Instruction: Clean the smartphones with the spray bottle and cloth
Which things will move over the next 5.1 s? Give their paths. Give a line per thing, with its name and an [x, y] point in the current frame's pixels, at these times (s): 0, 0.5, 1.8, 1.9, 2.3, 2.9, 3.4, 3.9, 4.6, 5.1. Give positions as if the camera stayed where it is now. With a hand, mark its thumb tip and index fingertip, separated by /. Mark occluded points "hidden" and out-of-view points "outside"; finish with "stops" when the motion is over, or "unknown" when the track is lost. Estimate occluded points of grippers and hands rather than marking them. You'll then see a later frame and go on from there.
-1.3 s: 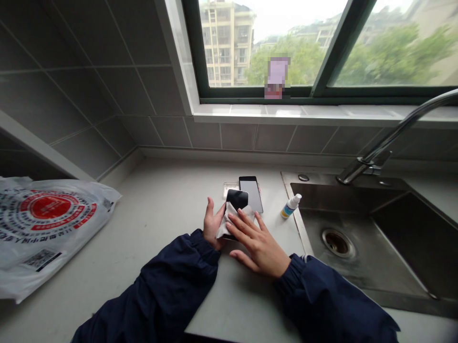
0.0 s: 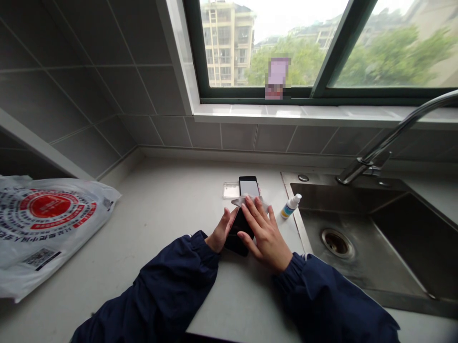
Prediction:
pale pink smartphone: [242, 229] [240, 221] [239, 216] [239, 216] [239, 216] [240, 219] [241, 228] [240, 223] [229, 210] [229, 209]
white cleaning cloth: [249, 206] [239, 210] [235, 215] [235, 215] [235, 215] [238, 209] [238, 209] [239, 208] [232, 221] [231, 221]
left hand: [229, 204]/[251, 200] [220, 200]/[249, 200] [216, 199]/[241, 198] [216, 199]/[241, 198] [216, 199]/[241, 198] [220, 200]/[245, 198] [230, 207]/[253, 201] [223, 203]/[248, 201] [205, 194]/[237, 192] [204, 195]/[235, 192]
right hand: [242, 231]/[243, 204] [234, 248]/[228, 219] [238, 240]/[231, 222] [238, 240]/[231, 222] [238, 240]/[231, 222] [239, 237]/[233, 213] unknown

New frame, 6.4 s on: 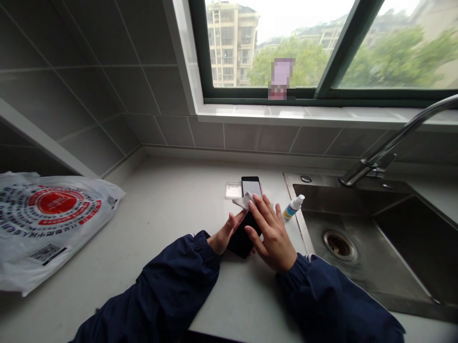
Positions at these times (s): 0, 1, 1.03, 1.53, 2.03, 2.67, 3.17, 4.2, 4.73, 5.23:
pale pink smartphone: [245, 230] [237, 218] [236, 216] [238, 209] [240, 205] [242, 200] [233, 203] [230, 202] [244, 229] [244, 229]
white cleaning cloth: [248, 203] [243, 203] [241, 205] [233, 224] [245, 217] [252, 220] [243, 238] [238, 219] [246, 210] [244, 208]
left hand: [233, 212]/[256, 204] [213, 196]/[242, 195] [213, 196]/[242, 195] [219, 196]/[242, 195] unknown
right hand: [249, 227]/[250, 202] [244, 234]/[241, 210] [243, 235]/[239, 212] [237, 248]/[229, 232] [254, 231]/[245, 213] [259, 212]/[255, 207] [250, 220]/[243, 222] [243, 243]/[238, 216] [244, 247]/[247, 208] [243, 244]/[246, 210]

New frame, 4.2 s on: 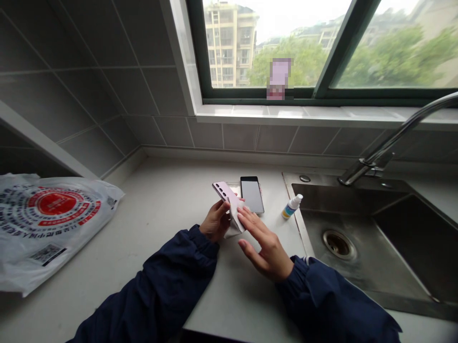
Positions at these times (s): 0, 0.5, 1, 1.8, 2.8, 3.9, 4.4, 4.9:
pale pink smartphone: [229, 202] [243, 229] stops
white cleaning cloth: [237, 218] [245, 209] [243, 207] [248, 204] [246, 207] [250, 202] [245, 207] [247, 211]
left hand: [228, 201]/[237, 196] [240, 221]/[253, 215] [242, 216]/[255, 215] [243, 219]/[258, 220] [242, 216]/[255, 215] [241, 214]/[259, 226] [239, 211]/[255, 210] [240, 214]/[256, 216]
right hand: [242, 242]/[237, 215] [243, 247]/[246, 208] [242, 244]/[244, 209] [245, 234]/[251, 203] [244, 235]/[249, 205] [246, 231]/[255, 201] [242, 237]/[247, 206] [246, 233]/[247, 208]

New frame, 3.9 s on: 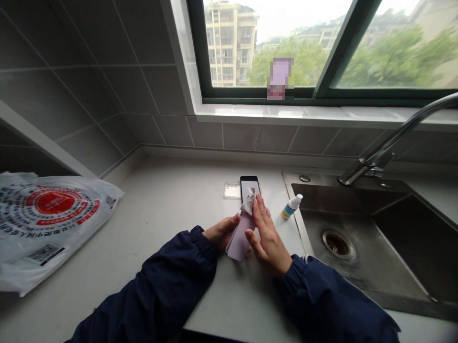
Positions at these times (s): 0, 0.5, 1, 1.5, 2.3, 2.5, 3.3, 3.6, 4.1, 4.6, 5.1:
white cleaning cloth: [250, 202] [244, 207] [247, 211] [247, 211] [245, 212] [244, 211] [247, 206] [247, 205] [250, 209] stops
left hand: [240, 214]/[258, 226] [238, 211]/[254, 209] [240, 214]/[255, 216] [240, 214]/[255, 215] [240, 212]/[257, 208] [239, 210]/[255, 208] [237, 209]/[258, 212] [237, 210]/[258, 219] stops
right hand: [246, 231]/[254, 201] [242, 237]/[246, 205] [246, 233]/[247, 208] [246, 231]/[246, 209] [246, 231]/[243, 210] [244, 233]/[242, 209] [246, 228]/[246, 204] [248, 227]/[248, 203] [250, 225]/[249, 206] [250, 224]/[250, 205] [251, 223]/[252, 202]

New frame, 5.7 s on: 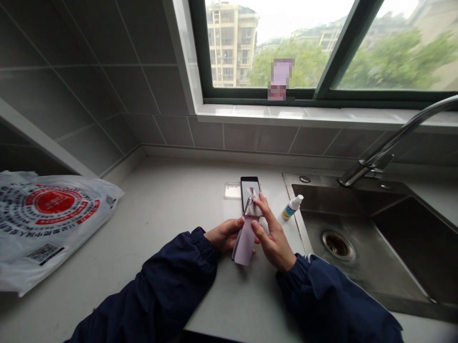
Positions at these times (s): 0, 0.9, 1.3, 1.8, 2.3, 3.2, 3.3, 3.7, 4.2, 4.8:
pale pink smartphone: [247, 233] [243, 225] [244, 226] [243, 224] [245, 230] [247, 232] [245, 227] [240, 214] [230, 204] [230, 202]
white cleaning cloth: [253, 203] [246, 208] [245, 209] [248, 207] [249, 205] [252, 202] [249, 204] [243, 218] stops
left hand: [247, 218]/[259, 227] [238, 211]/[255, 213] [241, 211]/[258, 213] [238, 209]/[256, 211] [243, 213]/[258, 221] [243, 216]/[259, 222] [240, 214]/[256, 216] [234, 204]/[251, 202] [229, 201]/[239, 199] [234, 206]/[235, 198]
right hand: [253, 223]/[255, 199] [248, 229]/[247, 205] [244, 236]/[242, 210] [250, 227]/[247, 206] unknown

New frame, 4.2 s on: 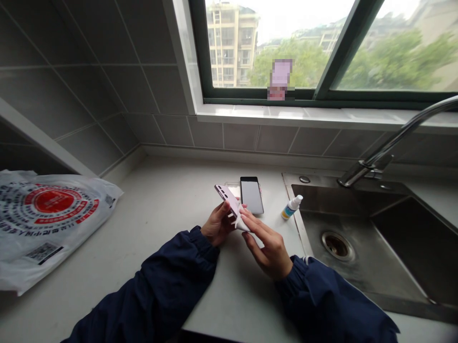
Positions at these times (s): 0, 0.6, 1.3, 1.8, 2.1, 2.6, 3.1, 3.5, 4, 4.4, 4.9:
pale pink smartphone: [230, 204] [230, 202] [231, 204] [233, 207] [232, 207] [233, 206] [246, 231] [248, 240] stops
white cleaning cloth: [242, 220] [240, 219] [241, 221] [243, 226] [243, 226] [239, 222] [248, 212] [254, 209] [249, 215] [247, 214] [254, 210]
left hand: [228, 201]/[238, 199] [233, 206]/[235, 198] [238, 212]/[238, 199] [222, 196]/[241, 199] [223, 197]/[241, 200] [234, 208]/[242, 203] [242, 221]/[252, 216] [248, 231]/[259, 231] [250, 234]/[260, 236] [247, 230]/[259, 234] [247, 232]/[258, 236]
right hand: [248, 235]/[241, 216] [251, 227]/[245, 217] [248, 228]/[244, 216] [249, 231]/[244, 219] [250, 232]/[245, 219] [250, 235]/[241, 212] [249, 238]/[249, 205] [261, 224]/[257, 200] [257, 230]/[248, 216] [255, 234]/[244, 216] [263, 222]/[256, 204]

